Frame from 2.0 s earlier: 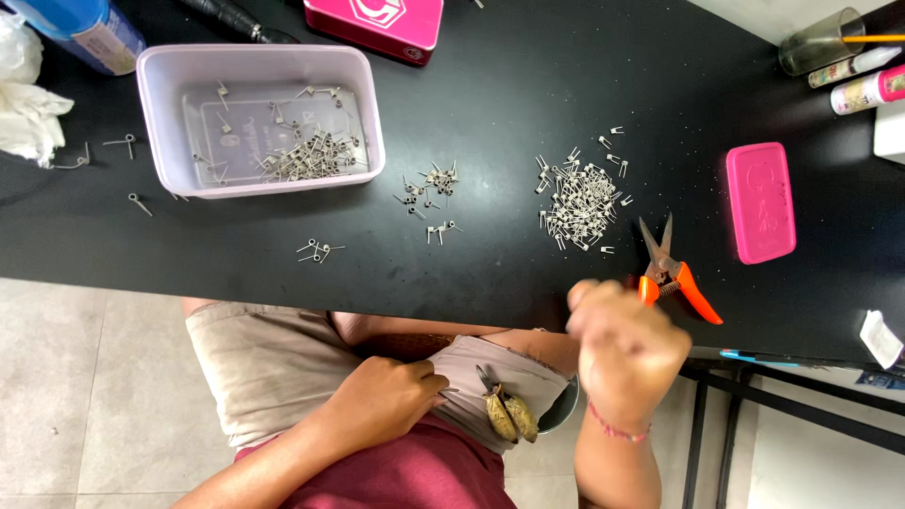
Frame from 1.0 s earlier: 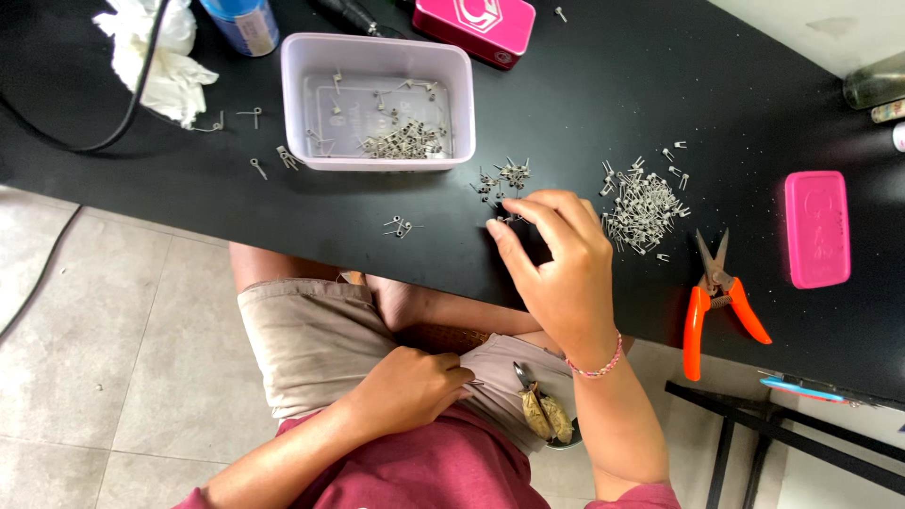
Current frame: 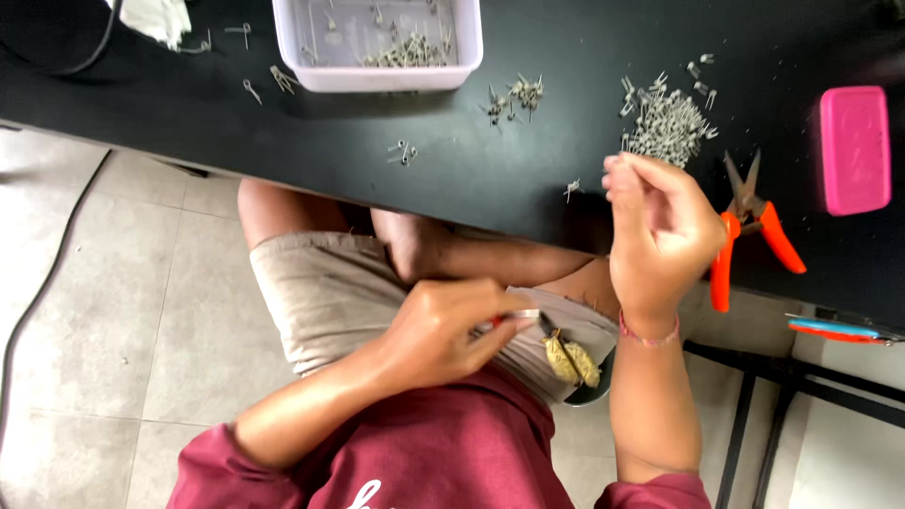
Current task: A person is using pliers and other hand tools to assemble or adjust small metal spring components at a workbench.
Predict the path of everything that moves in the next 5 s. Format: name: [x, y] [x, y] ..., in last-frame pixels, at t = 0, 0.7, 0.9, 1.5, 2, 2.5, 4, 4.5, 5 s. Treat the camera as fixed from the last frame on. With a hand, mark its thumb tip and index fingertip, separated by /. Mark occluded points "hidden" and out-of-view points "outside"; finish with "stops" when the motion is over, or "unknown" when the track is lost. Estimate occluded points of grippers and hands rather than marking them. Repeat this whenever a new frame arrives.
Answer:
pliers with yellow wrapped handles: [566, 352] [566, 352] [566, 352] [566, 352] [566, 352] [549, 359] [600, 341] [591, 340] [593, 345]
small red and black screwdriver: [498, 320] [527, 300] [535, 307] [549, 331] [537, 307] [528, 284] [522, 276] [508, 275] [521, 279]
small metal spring: hidden hidden hidden [592, 347] [579, 331] [588, 290] [579, 274] [565, 277] [574, 288]
left hand: [524, 324]/[534, 309] [555, 282]/[569, 291] [557, 294]/[576, 291] [564, 331]/[569, 324] [580, 317]/[575, 303] [583, 283]/[580, 291] [569, 271]/[575, 231] [550, 273]/[557, 258] [558, 276]/[575, 269]
right hand: [619, 165]/[621, 163] [576, 307]/[564, 293] [571, 317]/[563, 306] [598, 346]/[592, 339] [598, 337]/[578, 316] [531, 362]/[551, 327] [597, 348]/[618, 345] [607, 347]/[616, 340] [602, 352]/[614, 344]

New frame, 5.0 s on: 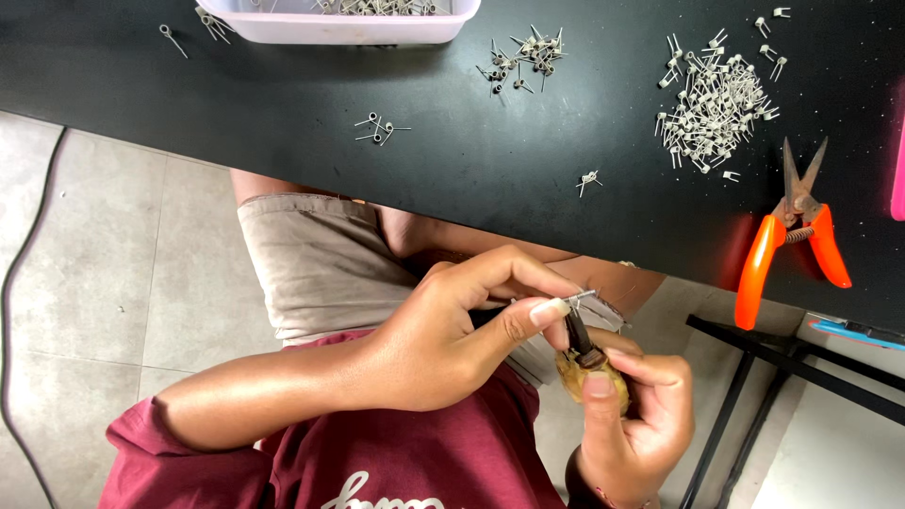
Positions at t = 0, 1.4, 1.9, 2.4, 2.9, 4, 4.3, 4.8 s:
pliers with yellow wrapped handles: [590, 363] [591, 365] [590, 368] [603, 372] [600, 373] [599, 375] [605, 381] [603, 371]
small red and black screwdriver: [506, 304] [509, 308] [510, 309] [576, 288] [575, 295] [530, 320] [532, 327] [507, 312]
small metal spring: [574, 300] [578, 303] [579, 307] [588, 287] [588, 295] [583, 322] [590, 323] [580, 309]
left hand: [551, 309]/[575, 294] [558, 308]/[571, 314] [558, 311]/[575, 310] [560, 280]/[588, 267] [571, 292]/[583, 269] [558, 341]/[565, 282] [566, 334]/[579, 312] [554, 312]/[574, 286]
right hand: [599, 380]/[615, 367] [600, 383]/[613, 368] [594, 387]/[612, 378] [601, 383]/[624, 384] [598, 384]/[628, 388] [602, 383]/[630, 380] [605, 390]/[633, 387] [606, 377]/[633, 375]

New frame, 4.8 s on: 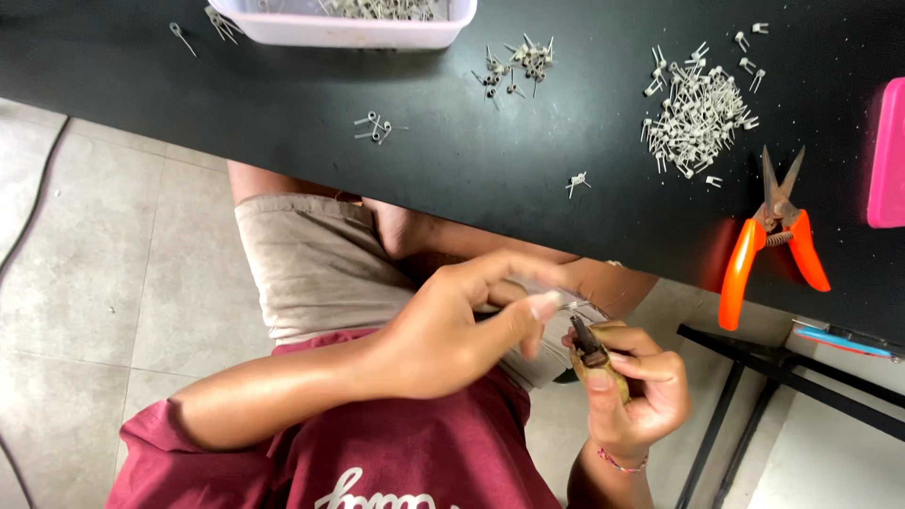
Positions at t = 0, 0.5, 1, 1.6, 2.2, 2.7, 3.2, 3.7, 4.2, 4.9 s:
pliers with yellow wrapped handles: [594, 361] [590, 362] [593, 358] [593, 356] [594, 362] [601, 381] [603, 380] [597, 404] [608, 424] [577, 415]
small red and black screwdriver: [502, 307] hidden hidden [506, 304] [508, 303] [530, 304] [531, 301] [528, 343] [562, 417] [551, 403]
small metal spring: [573, 304] [570, 300] [576, 306] [578, 300] [576, 307] [587, 313] [584, 313] [583, 355] [572, 422] [539, 399]
left hand: [548, 306]/[566, 283] [516, 294]/[563, 288] [558, 318]/[563, 311] [556, 301]/[565, 278] [550, 294]/[589, 304] [573, 312]/[574, 306] [566, 310]/[567, 306] [563, 356]/[571, 344] [540, 405]/[563, 401] [541, 373]/[545, 394]
right hand: [598, 373]/[624, 372] [588, 378]/[616, 377] [595, 374]/[621, 374] [595, 371]/[621, 372] [593, 377]/[622, 376] [602, 395]/[623, 395] [607, 398]/[625, 393] [616, 423]/[628, 413] [627, 451]/[632, 414] [578, 442]/[609, 429]

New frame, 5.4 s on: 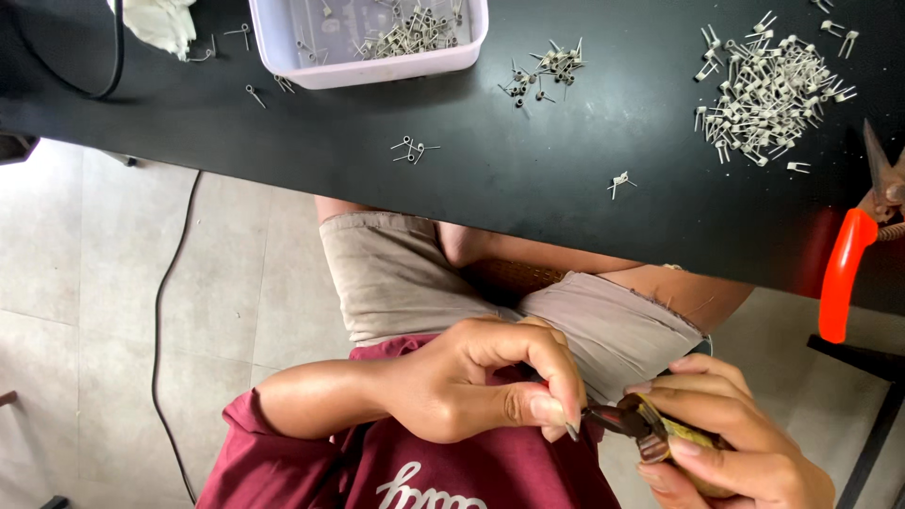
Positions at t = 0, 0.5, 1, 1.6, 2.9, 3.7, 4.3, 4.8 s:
pliers with yellow wrapped handles: [652, 431] [646, 392] [632, 429] [628, 409] [638, 399] [674, 455] [640, 503] outside
small red and black screwdriver: [542, 385] [531, 371] [519, 363] [546, 332] [574, 336] [522, 382] [554, 381] [562, 391]
small metal spring: [570, 423] [578, 401] [610, 405] [631, 350] [653, 349] [622, 409] [599, 454] [603, 456]
left hand: [557, 409]/[570, 414] [556, 390]/[587, 336] [573, 391]/[568, 398] [588, 341]/[584, 355] [622, 344]/[616, 347] [557, 453]/[596, 424] [577, 457]/[561, 430] [592, 458]/[616, 441]
right hand: [649, 456]/[668, 457] [658, 413]/[677, 402] [648, 457]/[665, 439] [643, 434]/[673, 432] [649, 428]/[682, 426] outside/[722, 404] [615, 482]/outside [619, 462]/outside

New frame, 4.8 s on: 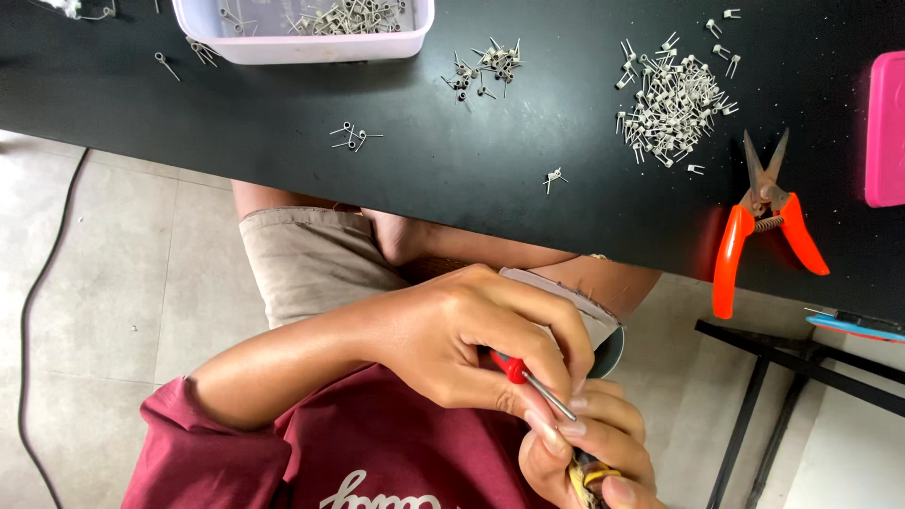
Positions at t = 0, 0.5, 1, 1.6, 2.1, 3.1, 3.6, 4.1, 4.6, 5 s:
pliers with yellow wrapped handles: [588, 478] [595, 476] [613, 466] [615, 440] [604, 438] [526, 339] [547, 355] stops
small red and black screwdriver: [515, 369] [516, 365] [524, 365] [534, 353] [529, 363] [552, 268] [525, 229] [479, 304] stops
small metal spring: [550, 431] [554, 432] [558, 434] [568, 400] [581, 351] [606, 259] [586, 215] [572, 217] hidden hidden
left hand: [546, 429]/[565, 412] [534, 404]/[559, 403] [542, 410]/[565, 415] [559, 409]/[595, 396] [553, 406]/[578, 403] [543, 256]/[583, 255] [568, 216]/[582, 174] [516, 302]/[534, 274] [526, 301]/[543, 285] [516, 299]/[536, 284]
right hand: [560, 438]/[618, 482] [562, 427]/[614, 476] [575, 454]/[610, 446] [570, 424]/[612, 419] [541, 421]/[594, 415] [511, 345]/[531, 313] [599, 307]/[593, 299] [586, 246]/[578, 226] [590, 185]/[582, 165] [573, 179]/[569, 184]

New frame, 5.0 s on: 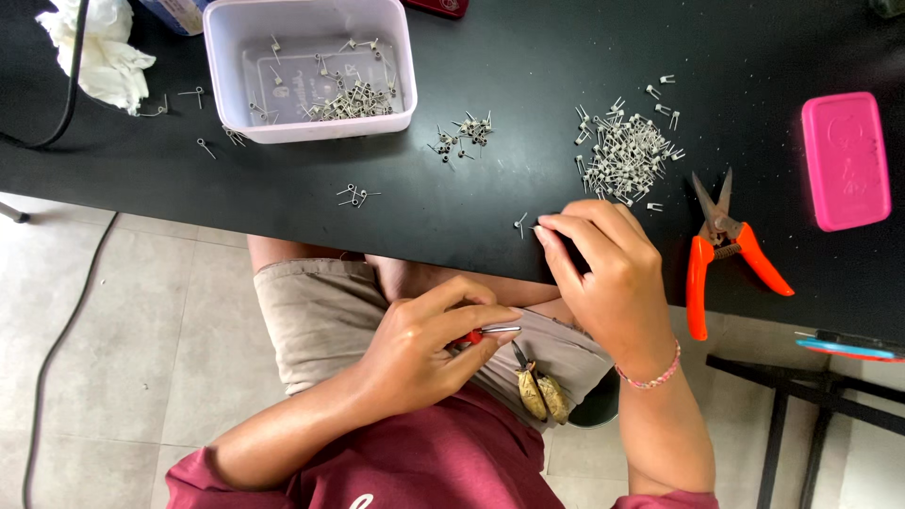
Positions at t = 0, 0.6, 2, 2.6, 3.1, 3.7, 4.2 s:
pliers with yellow wrapped handles: [536, 387] [536, 387] [528, 387] [595, 376] [583, 361] [579, 368] [579, 375]
small red and black screwdriver: [475, 335] [513, 349] [496, 316] [495, 314] [491, 311] [490, 318] [488, 324]
small metal spring: [536, 228] [579, 364] [561, 314] [558, 305] [557, 302] [553, 296] [553, 320]
left hand: [503, 330]/[519, 315] [524, 359]/[542, 339] [550, 313]/[548, 325] [547, 309]/[550, 305] [543, 302]/[550, 299] [510, 291]/[547, 286] [530, 318]/[546, 315]
right hand: [545, 224]/[542, 228] [586, 366]/[577, 365] [514, 395]/[530, 355] [598, 390]/[618, 376] [584, 374]/[602, 370] [575, 375]/[598, 375] [587, 383]/[605, 370]

